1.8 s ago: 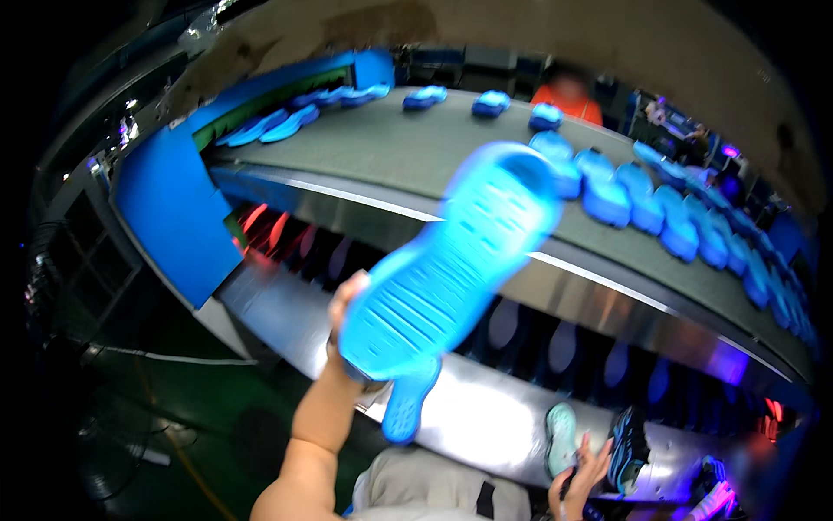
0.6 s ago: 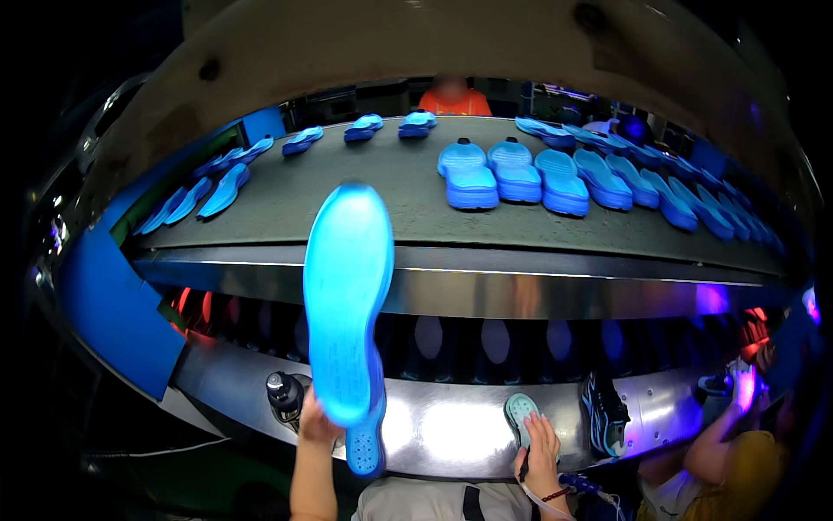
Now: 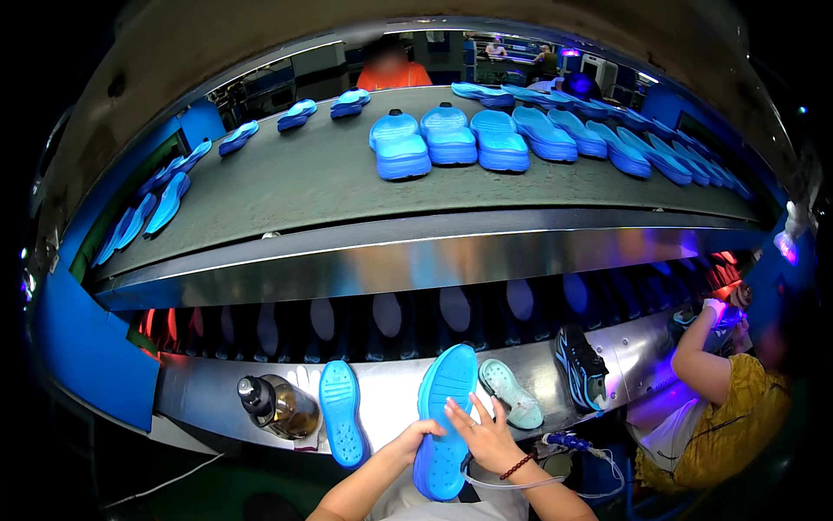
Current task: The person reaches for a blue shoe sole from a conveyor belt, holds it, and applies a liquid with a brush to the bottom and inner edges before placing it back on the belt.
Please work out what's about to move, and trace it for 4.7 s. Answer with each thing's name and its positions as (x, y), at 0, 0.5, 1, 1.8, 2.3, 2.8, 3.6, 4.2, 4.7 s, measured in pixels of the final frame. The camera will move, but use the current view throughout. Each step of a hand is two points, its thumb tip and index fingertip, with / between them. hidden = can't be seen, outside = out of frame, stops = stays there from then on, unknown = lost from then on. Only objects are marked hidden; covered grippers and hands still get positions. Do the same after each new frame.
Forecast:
blue shoe sole: (445, 422) (440, 419) (426, 393) (463, 408) (424, 394) (444, 398) (385, 357) (418, 328) (478, 385)
black-handled brush with tube: hidden hidden (523, 400) (485, 370) (481, 441) (486, 394) (508, 437) (485, 417) (501, 464)
left hand: (437, 430)/(452, 428) (429, 427)/(445, 422) (386, 370)/(438, 370) (419, 381)/(467, 375) (379, 373)/(434, 369) (389, 366)/(453, 361) (319, 353)/(396, 316) (375, 371)/(427, 343) (433, 378)/(458, 382)
right hand: (471, 432)/(449, 409) (469, 449)/(448, 427) (515, 405)/(514, 386) (471, 369)/(469, 360) (466, 445)/(459, 433) (475, 412)/(468, 397) (489, 452)/(481, 439) (487, 425)/(481, 411) (490, 470)/(478, 463)

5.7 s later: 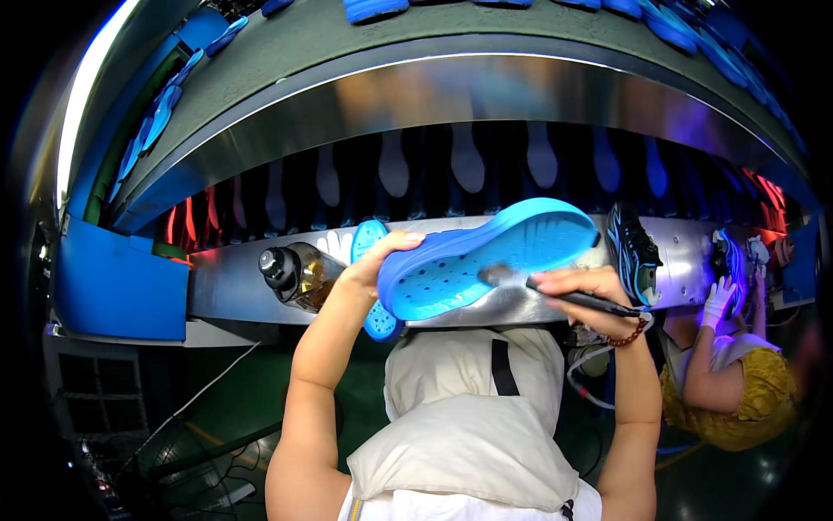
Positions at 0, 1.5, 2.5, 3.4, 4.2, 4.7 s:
blue shoe sole: (488, 259) (451, 255) (483, 163) (543, 166) (541, 284) (515, 258)
black-handled brush with tube: (560, 292) (516, 323) (563, 297) (553, 312) (573, 328) (571, 299)
left hand: (412, 233)/(447, 244) (390, 217)/(459, 205) (400, 172)/(478, 153) (463, 187)/(514, 179) (520, 251)/(526, 268) (478, 239)/(500, 252)
right hand: (552, 312)/(545, 295) (505, 328)/(498, 313) (569, 305)/(561, 286) (540, 331)/(540, 315) (571, 335)/(559, 327) (562, 310)/(551, 293)

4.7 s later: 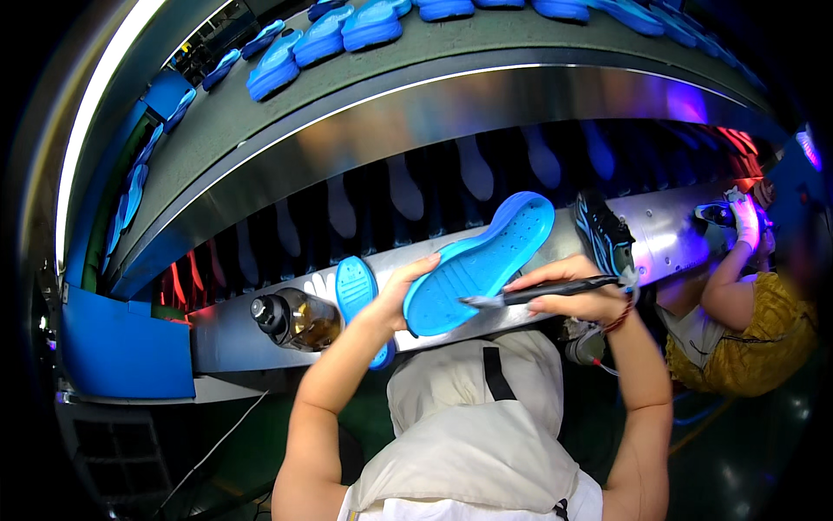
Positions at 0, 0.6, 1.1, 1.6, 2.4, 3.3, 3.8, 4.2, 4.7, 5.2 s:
blue shoe sole: (479, 264) (475, 264) (216, 199) (144, 179) stops
blue shoe sole: (275, 66) (275, 66) (275, 66) (275, 66) outside (346, 241) (486, 282) (491, 282) (453, 253) (477, 267)
black-handled brush with tube: (540, 292) (526, 256) (557, 276) (556, 271) (549, 284) (555, 261) (537, 253) (525, 232) (512, 320) (526, 281)
left hand: (440, 254)/(467, 261) (435, 258)/(468, 260) (174, 272)/(205, 224) (276, 102)/(264, 54) (415, 31)/(431, 13) (323, 310)/(367, 278) (424, 255)/(503, 256) (441, 250)/(508, 252) (401, 239)/(463, 231) (412, 238)/(482, 230)
right hand: (532, 304)/(520, 290) (519, 249)/(518, 240) (575, 266)/(558, 267) (569, 264)/(555, 263) (556, 276)/(542, 273) (553, 267)/(550, 251) (537, 258)/(531, 245) (519, 231)/(516, 221) (496, 321)/(491, 308) (506, 294)/(497, 281)

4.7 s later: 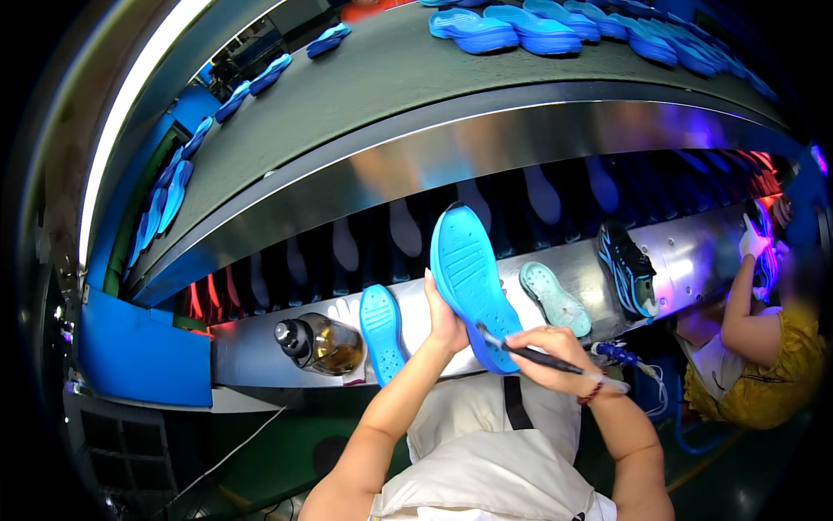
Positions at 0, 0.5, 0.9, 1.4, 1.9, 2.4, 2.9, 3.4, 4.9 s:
blue shoe sole: (475, 288) (497, 302) (477, 274) (437, 257) (433, 254) (436, 242) (496, 204) (532, 297) (467, 297)
black-handled brush with tube: (531, 354) (545, 317) (540, 322) (558, 320) (553, 345) (550, 338) (537, 336) (562, 346) (538, 367)
left hand: (425, 271)/(486, 264) (436, 272)/(504, 265) (408, 264)/(492, 244) (368, 258)/(452, 220) (362, 252)/(448, 215) (360, 243)/(449, 207) (433, 273)/(480, 243) (489, 288)/(517, 301) (411, 268)/(474, 255)
right hand: (515, 355)/(511, 341) (525, 330)/(516, 317) (529, 335)/(524, 319) (542, 349)/(535, 332) (539, 355)/(532, 338) (539, 345)/(531, 329) (532, 347)/(524, 330) (551, 368)/(537, 356) (517, 367)/(514, 357)

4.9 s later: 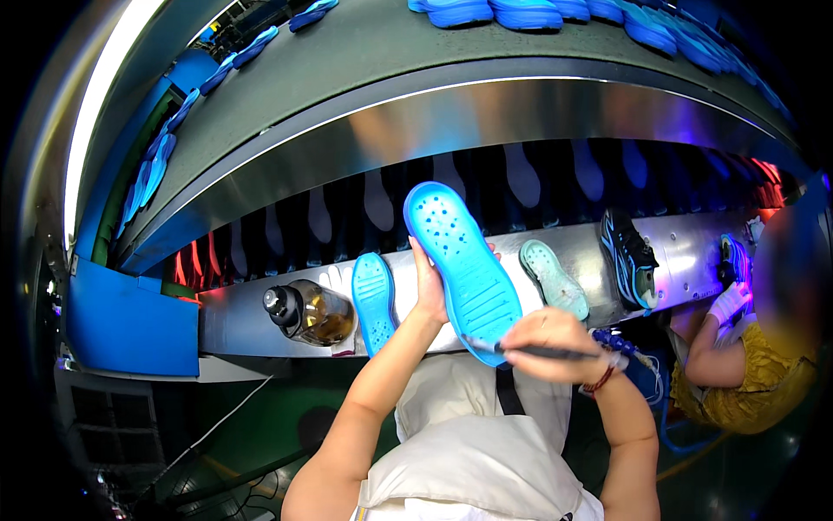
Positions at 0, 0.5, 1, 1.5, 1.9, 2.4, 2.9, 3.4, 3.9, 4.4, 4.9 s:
blue shoe sole: (466, 272) (457, 255) (430, 242) (415, 254) (413, 241) (437, 197) (494, 175) (513, 183) (539, 283) (508, 294) (514, 269)
black-handled brush with tube: (536, 350) (530, 330) (560, 314) (532, 344) (538, 305) (524, 305) (545, 320) (532, 322) (550, 345) (571, 329) (537, 296)
left hand: (408, 238)/(475, 229) (387, 230)/(458, 201) (356, 224)/(443, 192) (355, 227)/(420, 187) (344, 224)/(425, 185) (387, 267)/(452, 216) (430, 224)/(471, 200) (427, 209)/(481, 199) (497, 254)/(520, 266) (481, 272)/(497, 281) (466, 257)/(495, 260)
right hand: (515, 349)/(512, 338) (518, 336)/(512, 322) (538, 339)/(533, 322) (515, 350)/(507, 333) (524, 318)/(516, 300) (528, 313)/(521, 292) (524, 333)/(525, 314) (521, 339)/(518, 324) (535, 359)/(519, 355) (556, 345)/(542, 336) (531, 297)/(522, 291)

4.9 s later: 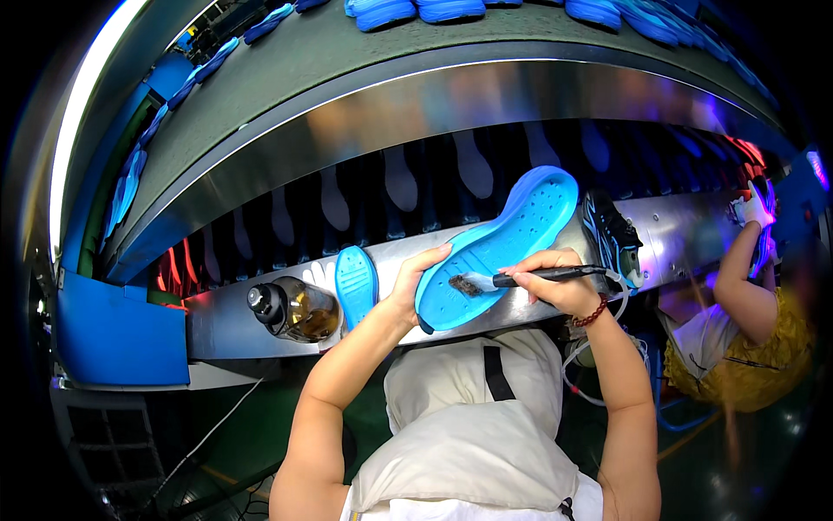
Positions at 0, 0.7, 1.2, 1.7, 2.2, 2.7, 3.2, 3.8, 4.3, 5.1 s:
blue shoe sole: (498, 253) (470, 262) (228, 158) (143, 160) stops
blue shoe sole: (381, 12) (381, 12) (381, 12) (381, 12) (323, 104) (449, 276) (479, 273) (472, 278) (437, 248) (401, 223)
black-handled brush with tube: (523, 277) (511, 263) (566, 260) (553, 264) (569, 263) (545, 254) (490, 247) (502, 290) (514, 282) (527, 301)
left hand: (450, 241)/(479, 244) (435, 257)/(469, 259) (168, 230)/(203, 172) (357, 2)/outside (250, 145)/(259, 121) (402, 262)/(458, 254) (428, 255)/(481, 245) (411, 253)/(478, 239) (369, 249)/(449, 219) (323, 232)/(417, 186)
right hand: (518, 279)/(508, 273) (505, 254)/(506, 246) (581, 247)/(565, 250) (555, 254)/(545, 246) (570, 264)/(568, 251) (543, 256)/(538, 243) (481, 246)/(478, 236) (491, 295)/(483, 278) (503, 299)/(497, 283) (526, 322)/(517, 306)

